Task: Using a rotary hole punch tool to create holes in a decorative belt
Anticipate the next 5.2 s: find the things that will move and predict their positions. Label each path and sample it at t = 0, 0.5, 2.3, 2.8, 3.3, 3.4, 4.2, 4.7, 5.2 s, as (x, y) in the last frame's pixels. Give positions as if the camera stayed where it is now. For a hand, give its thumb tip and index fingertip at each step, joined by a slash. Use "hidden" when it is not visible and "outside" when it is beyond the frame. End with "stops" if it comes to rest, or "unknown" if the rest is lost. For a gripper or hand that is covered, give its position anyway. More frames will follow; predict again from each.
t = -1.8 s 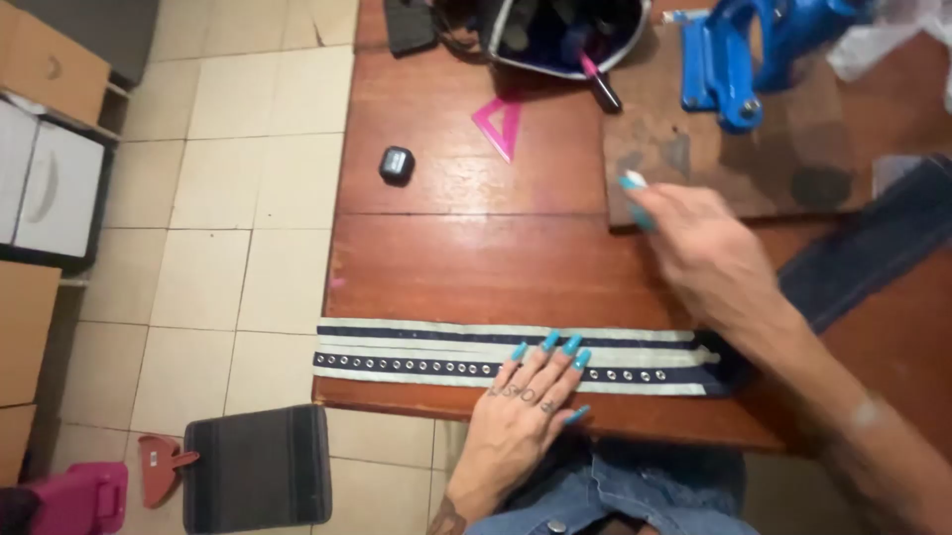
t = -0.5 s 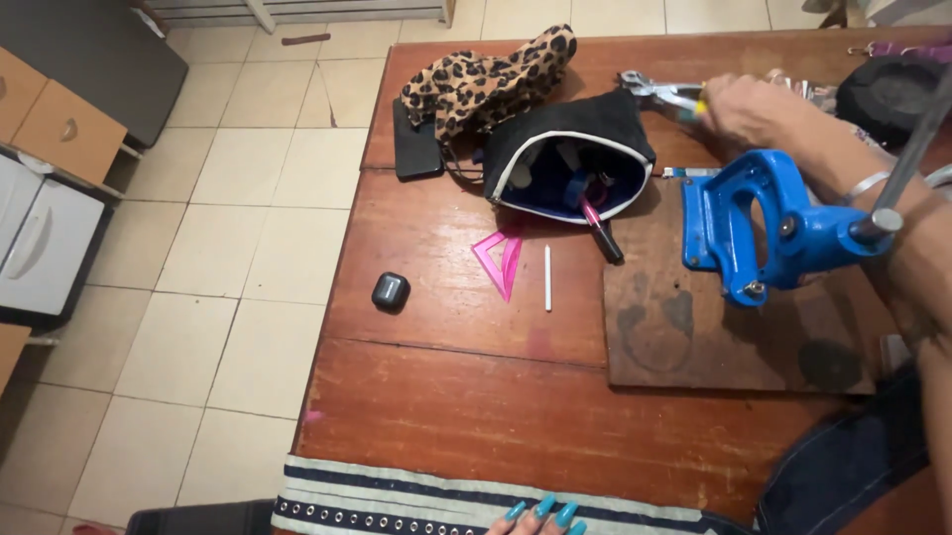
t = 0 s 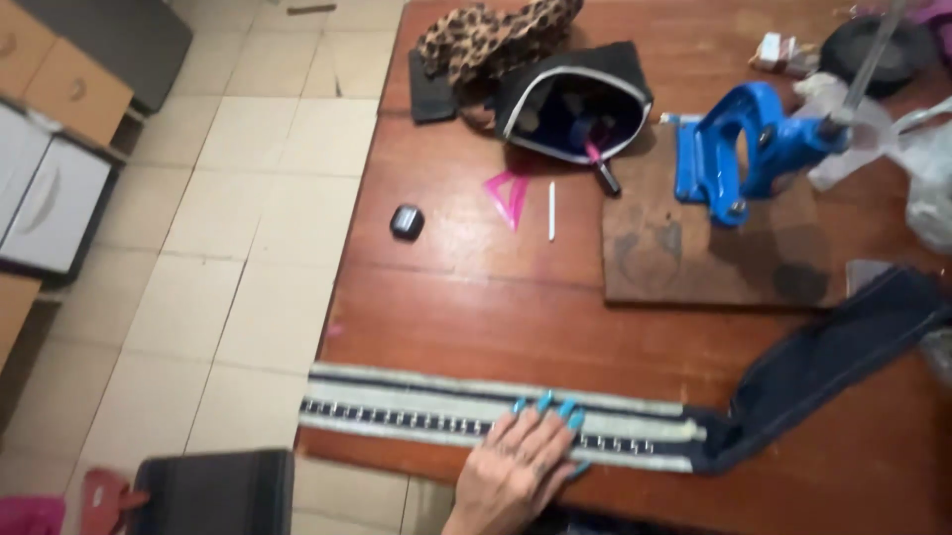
striped denim belt with eyelets: (602, 432) (602, 432) outside (682, 309) (597, 392) (597, 392) (622, 338) (611, 332) (580, 346)
yellow-handled rotary hole punch: (718, 152) (864, 508) hidden outside (832, 492) (765, 476) (690, 506) (692, 442) (699, 485)
left hand: (577, 450)/(574, 416) (582, 503)/(571, 451) unknown

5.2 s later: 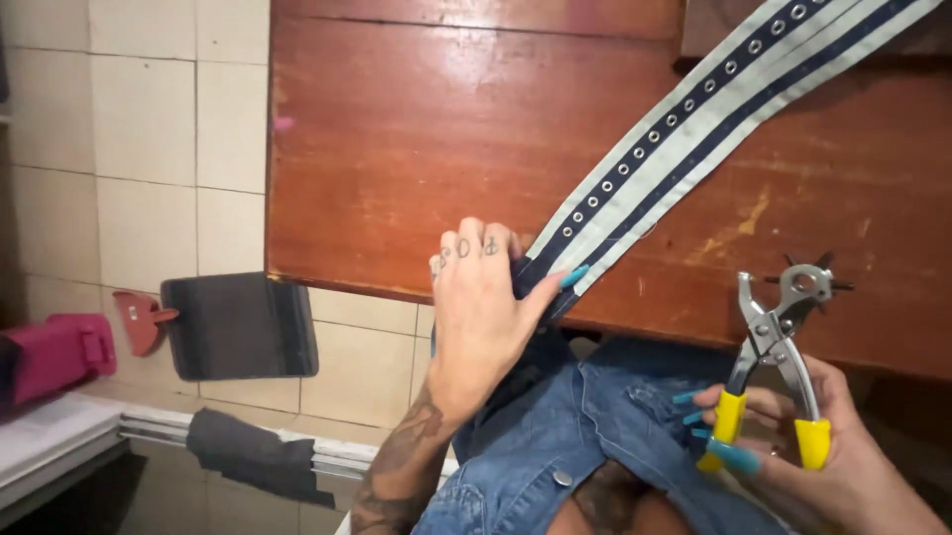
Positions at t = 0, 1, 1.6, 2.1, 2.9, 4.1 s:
striped denim belt with eyelets: (669, 149) (564, 218) (544, 230) (545, 225) (551, 224) (563, 214)
yellow-handled rotary hole punch: (771, 342) (629, 340) (614, 334) (611, 331) (619, 333) (622, 336)
left hand: (562, 270)/(517, 259) (495, 308)/(498, 270) (487, 312)/(495, 288) (486, 308)/(495, 287) (489, 310)/(497, 288) (478, 321)/(492, 288)
right hand: (732, 477)/(729, 382) (624, 420)/(615, 416) (614, 398)/(599, 388) (613, 392)/(603, 406) (616, 395)/(615, 394) (615, 413)/(596, 403)

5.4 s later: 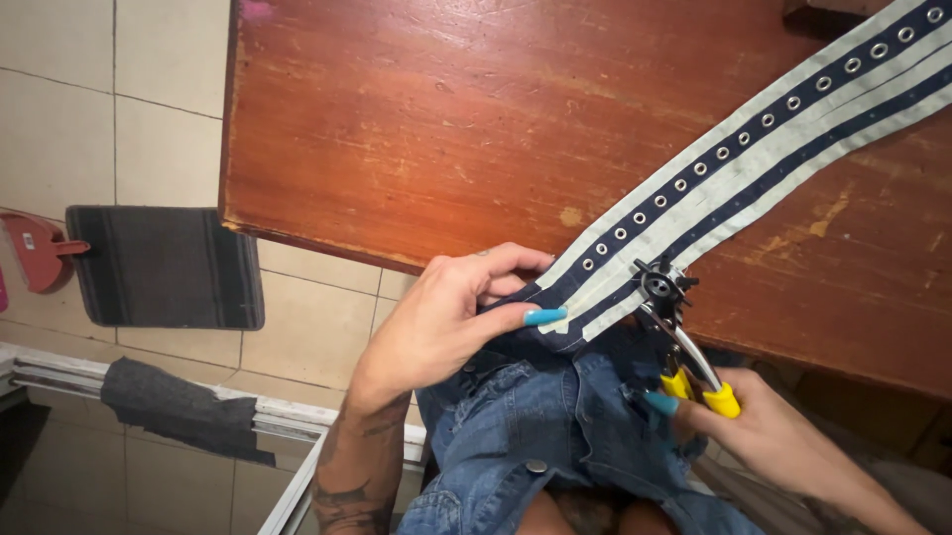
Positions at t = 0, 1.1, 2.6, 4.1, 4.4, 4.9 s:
striped denim belt with eyelets: (721, 184) (725, 190) (736, 198) (737, 202) (734, 202) (730, 199)
left hand: (545, 310)/(561, 273) (536, 314)/(552, 279) (533, 323)/(552, 281) (534, 326)/(540, 306) stops
right hand: (675, 412)/(680, 432) (661, 412)/(638, 407) (653, 400)/(708, 421) (697, 418)/(666, 413) (686, 423)/(666, 431) (683, 411)/(663, 425)

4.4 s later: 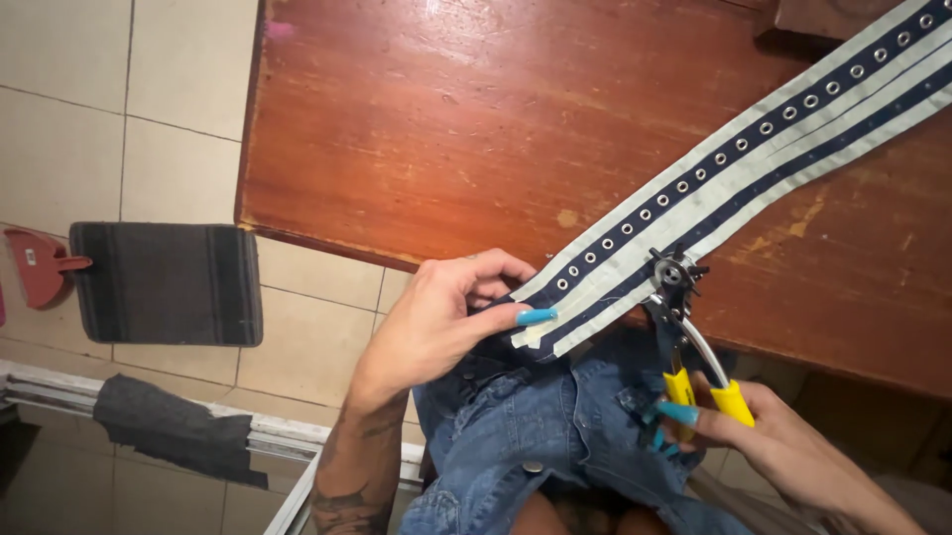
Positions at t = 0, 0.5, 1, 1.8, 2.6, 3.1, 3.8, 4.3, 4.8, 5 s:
striped denim belt with eyelets: (714, 190) (711, 188) (715, 191) (716, 196) (716, 206) (715, 202) (714, 211) (711, 215) (704, 224) (704, 224)
yellow-handled rotary hole punch: (678, 324) (671, 321) (670, 323) (659, 332) (689, 328) (679, 322) (671, 330) (662, 333) (673, 332) (673, 329)
left hand: (539, 313)/(539, 295) (538, 309)/(539, 292) (538, 312)/(540, 293) (534, 318)/(536, 298) (518, 325)/(528, 306) (521, 324)/(528, 304) (516, 324)/(526, 305) (515, 335)/(518, 310) (508, 340)/(507, 328) (508, 338)/(508, 325)
right hand: (681, 412)/(663, 422) (678, 400)/(660, 416) (679, 400)/(661, 435) (660, 405)/(704, 427) (679, 413)/(646, 401) (675, 407)/(647, 402) (659, 403)/(692, 432) (651, 404)/(672, 432) (667, 416)/(637, 415) (667, 408)/(651, 442)

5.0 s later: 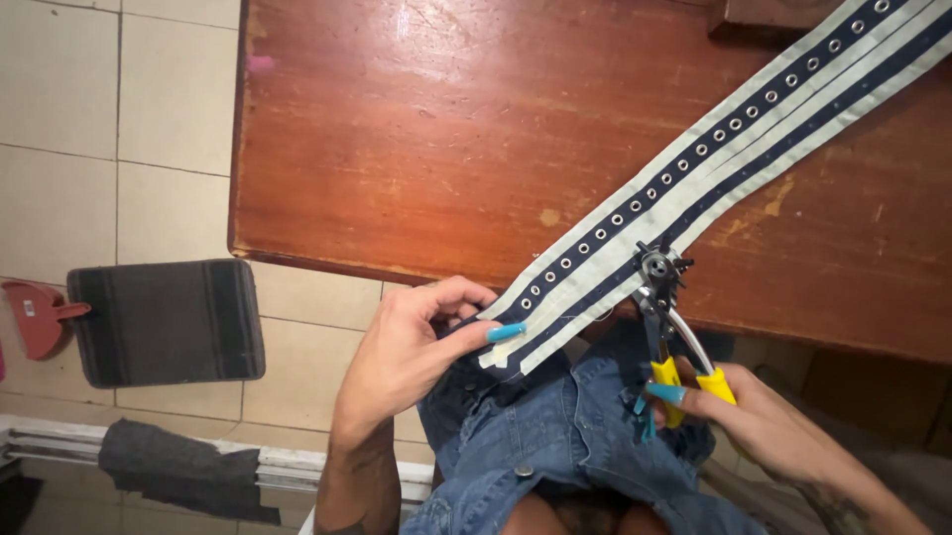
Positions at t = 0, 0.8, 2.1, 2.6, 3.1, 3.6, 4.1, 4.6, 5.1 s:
striped denim belt with eyelets: (678, 204) (671, 210) (671, 215) (664, 224) (667, 227) (660, 217) (656, 220) (650, 222) (638, 221)
left hand: (503, 331)/(502, 319) (498, 337)/(498, 324) (487, 347)/(489, 332) (483, 352)/(484, 334) (478, 359)/(481, 338) (467, 366)/(468, 349) (462, 366)/(463, 345) (458, 365)/(458, 345) (451, 364)/(452, 343)
right hand: (667, 390)/(655, 427) (640, 394)/(674, 420) (659, 394)/(643, 428) (636, 390)/(672, 418) (635, 400)/(615, 400) (657, 399)/(620, 393) (654, 394)/(624, 400) (649, 396)/(638, 426) (652, 389)/(621, 397)

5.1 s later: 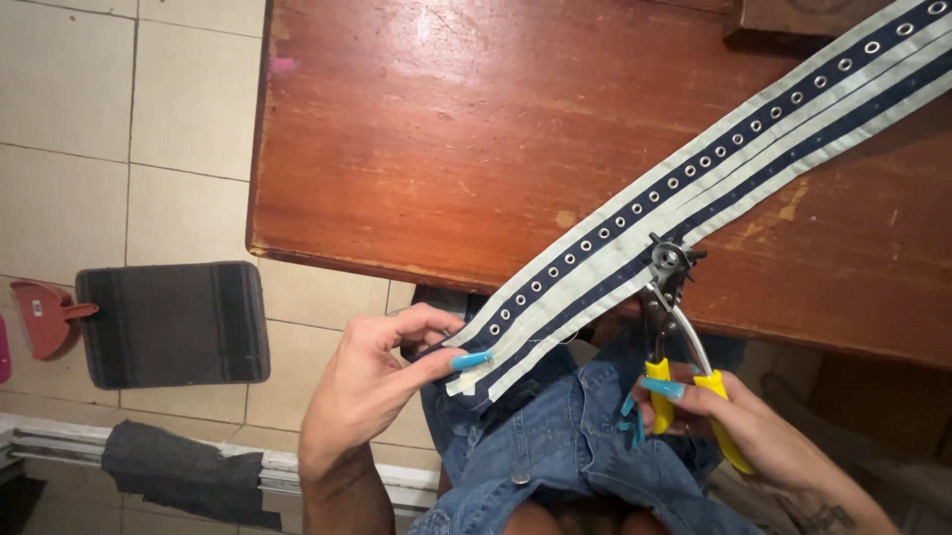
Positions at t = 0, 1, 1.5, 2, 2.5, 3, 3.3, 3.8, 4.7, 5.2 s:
striped denim belt with eyelets: (660, 217) (663, 218) (667, 222) (664, 229) (680, 224) (724, 208) (736, 209) stops
yellow-handled rotary hole punch: (669, 309) (666, 314) (661, 323) (666, 325) (659, 331) (681, 327) (687, 331) (695, 324) (688, 338) (702, 324)
left hand: (471, 357)/(472, 337) (455, 342)/(457, 323) (677, 396)/(643, 338) (702, 364)/(667, 378) (626, 388)/(631, 399) (655, 312)/(610, 243) (648, 325)/(639, 245) (650, 299)/(610, 301) (643, 300)/(596, 296) (638, 302)/(596, 301)
right hand: (668, 388)/(636, 396) (651, 389)/(679, 412) (655, 399)/(664, 415) (649, 442)/(646, 413) (641, 418)/(645, 422) (662, 422)/(642, 408) (667, 423)/(647, 413) (681, 415)/(657, 407) (664, 406)/(662, 406) (675, 411)/(653, 397)

